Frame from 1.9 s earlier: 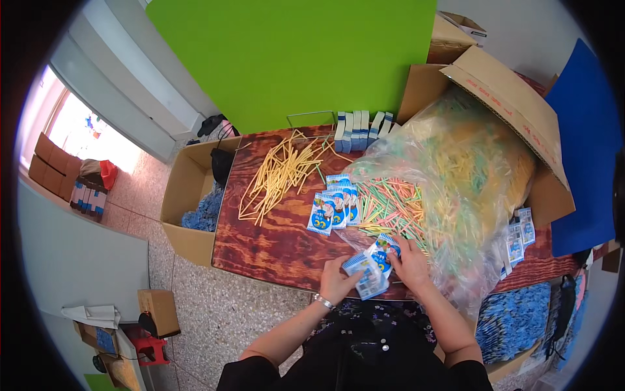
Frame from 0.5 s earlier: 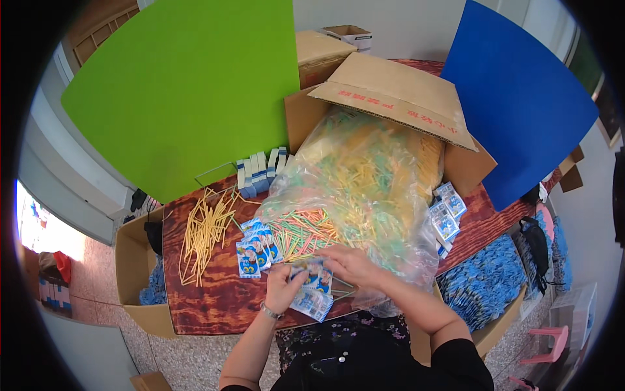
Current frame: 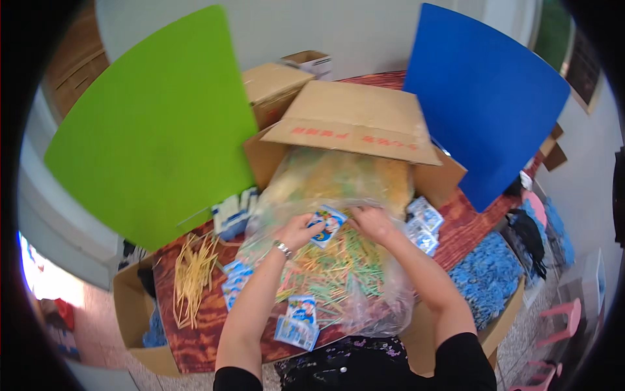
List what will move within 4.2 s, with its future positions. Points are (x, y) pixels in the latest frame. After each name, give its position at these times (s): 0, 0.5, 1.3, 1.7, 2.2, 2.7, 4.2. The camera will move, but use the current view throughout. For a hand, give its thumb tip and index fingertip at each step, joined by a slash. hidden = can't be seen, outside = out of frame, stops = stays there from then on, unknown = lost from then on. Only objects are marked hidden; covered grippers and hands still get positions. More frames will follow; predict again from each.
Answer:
large clear plastic bag of candy sticks: (332, 239) (336, 235) (331, 233) (328, 229) stops
bundle of empty blue packets: (420, 238) (408, 234) (380, 226) (356, 201) (352, 171) (355, 164) (355, 164)
blue candy packet: (326, 225) (349, 191) (359, 180) (340, 176) (330, 210) (392, 296) (328, 309)
left hand: (324, 224)/(324, 225) (347, 187)/(352, 186) (355, 174)/(361, 170) (337, 169)/(343, 163) (326, 210)/(330, 205) (382, 293)/(380, 290) (335, 311)/(324, 315)
right hand: (350, 222)/(350, 208) (386, 208)/(384, 202) (393, 240)/(397, 222) (364, 209)/(367, 193) (358, 161)/(366, 150) (355, 258)/(353, 251) (336, 304)/(334, 296)

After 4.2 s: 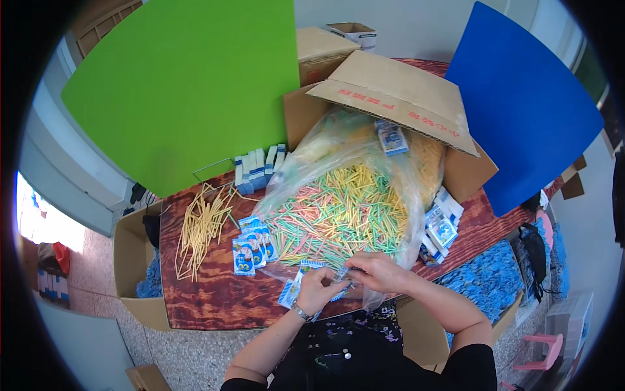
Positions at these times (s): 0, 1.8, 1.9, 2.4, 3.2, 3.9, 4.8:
blue candy packet: (339, 281) (320, 267) (318, 266) (316, 259) (314, 268) (303, 254) (258, 273)
bunch of candy sticks: hidden (354, 189) (351, 199) (348, 226) (328, 254) hidden hidden
left hand: (344, 284)/(333, 286) (329, 275)/(321, 269) (329, 274)/(321, 267) (325, 268)/(314, 259) (323, 268)/(315, 255) (308, 262)/(297, 245) (304, 273)/(293, 258)
right hand: (350, 276)/(349, 268) (353, 192)/(358, 188) (349, 206)/(350, 210) (346, 232)/(350, 241) (341, 257)/(345, 249) (331, 245)/(329, 233) (315, 266)/(316, 260)

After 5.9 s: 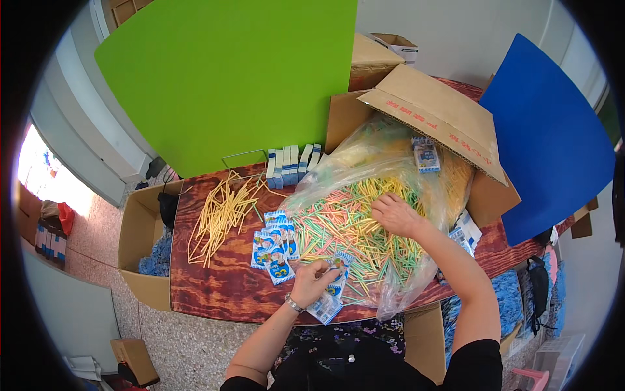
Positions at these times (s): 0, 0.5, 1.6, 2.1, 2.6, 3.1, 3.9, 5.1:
blue candy packet: (337, 267) (334, 263) (332, 265) (334, 267) (330, 269) (271, 275) stops
blue candy packet: hidden hidden (334, 284) (334, 284) (334, 284) (330, 278) (337, 278) (336, 254)
bunch of candy sticks: (377, 210) (378, 226) (350, 254) (350, 260) (338, 263) hidden hidden hidden
left hand: (338, 272)/(330, 275) (334, 272)/(327, 275) (335, 271)/(324, 267) (326, 274)/(325, 268) (328, 274)/(325, 263) (268, 274)/(266, 273) (343, 288)/(339, 285) (337, 263)/(329, 262)
right hand: (382, 219)/(380, 214) (380, 232)/(381, 231) (356, 266)/(366, 258) (359, 271)/(371, 261) (344, 270)/(345, 249) (341, 269)/(348, 262) (347, 280)/(348, 272) (374, 230)/(378, 232)

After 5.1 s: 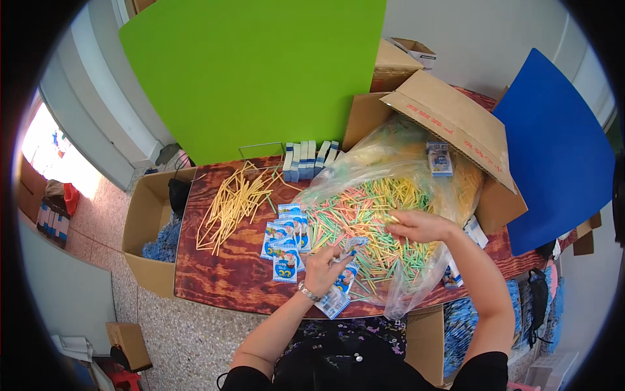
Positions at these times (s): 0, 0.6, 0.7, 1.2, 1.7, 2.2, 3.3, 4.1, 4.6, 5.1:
blue candy packet: (350, 248) (347, 252) (351, 256) (351, 252) (353, 253) (344, 245) (279, 267) stops
blue candy packet: (345, 279) (345, 279) (345, 279) (345, 279) (345, 279) (345, 279) (347, 269) (349, 263) (346, 261) (344, 260)
bunch of candy sticks: (391, 220) (368, 234) (367, 245) (361, 242) hidden hidden hidden hidden hidden hidden
bunch of candy sticks: hidden hidden hidden hidden hidden hidden hidden hidden (395, 216) (388, 232)
left hand: (348, 258)/(341, 256) (349, 258)/(341, 254) (348, 257)/(342, 253) (351, 260)/(341, 257) (357, 257)/(352, 246) (337, 253)/(338, 247) (352, 279)/(343, 277) (350, 270)/(341, 270) (348, 265)/(340, 265) (347, 263)/(343, 262)
right hand: (388, 227)/(392, 229) (387, 239)/(384, 234) (387, 242)/(385, 238) (379, 239)/(383, 238) (382, 240)/(386, 241) (363, 246)/(359, 229) (366, 262)/(363, 255) (371, 228)/(380, 221) (384, 207)/(385, 211) (384, 229)/(386, 233)

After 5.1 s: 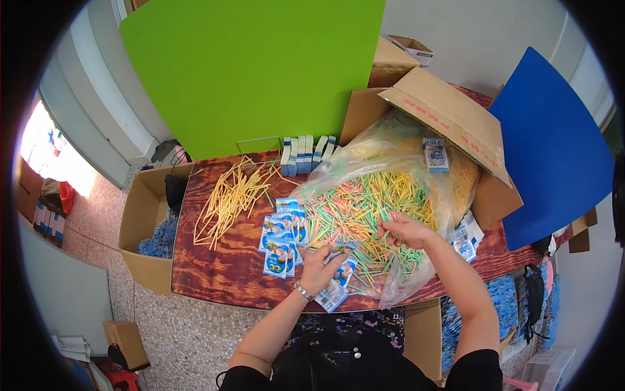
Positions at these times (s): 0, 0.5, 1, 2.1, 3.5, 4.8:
blue candy packet: (342, 253) (341, 249) (342, 244) (360, 245) (267, 265) (273, 265)
blue candy packet: (345, 273) (345, 273) (345, 273) (345, 273) (345, 273) (344, 258)
bunch of candy sticks: (385, 225) (362, 239) (354, 237) hidden hidden hidden
left hand: (344, 257)/(340, 255) (345, 256)/(334, 252) (345, 250)/(334, 245) (352, 249)/(350, 245) (266, 262)/(265, 256) (343, 267)/(336, 265)
right hand: (381, 223)/(382, 226) (371, 244)/(380, 241) (371, 239)/(373, 230) (385, 250)/(396, 240) (370, 229)/(373, 224) (356, 256)/(357, 250)

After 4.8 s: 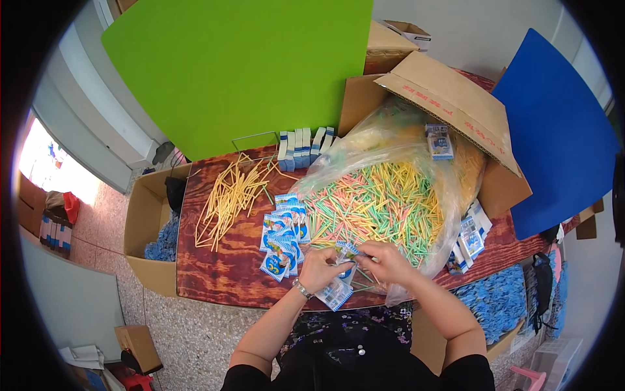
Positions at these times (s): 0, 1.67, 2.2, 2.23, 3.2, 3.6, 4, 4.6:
blue candy packet: (347, 256) (347, 239) (360, 229) (361, 226) (275, 267) (271, 271) stops
blue candy packet: hidden (347, 269) (347, 269) (347, 269) (344, 260) (351, 259) (344, 249) (339, 245)
left hand: (347, 264)/(340, 262) (353, 246)/(340, 245) (362, 239)/(357, 226) (362, 238)/(357, 225) (281, 258)/(267, 246) (345, 261)/(339, 262) (341, 257)/(329, 259) (339, 251)/(328, 257)
right hand: (360, 252)/(361, 246) (378, 235)/(380, 224) (383, 235)/(380, 212) (381, 232)/(376, 208) (360, 251)/(363, 248) (352, 253)/(356, 247) (374, 216)/(380, 209) (367, 212)/(373, 203)

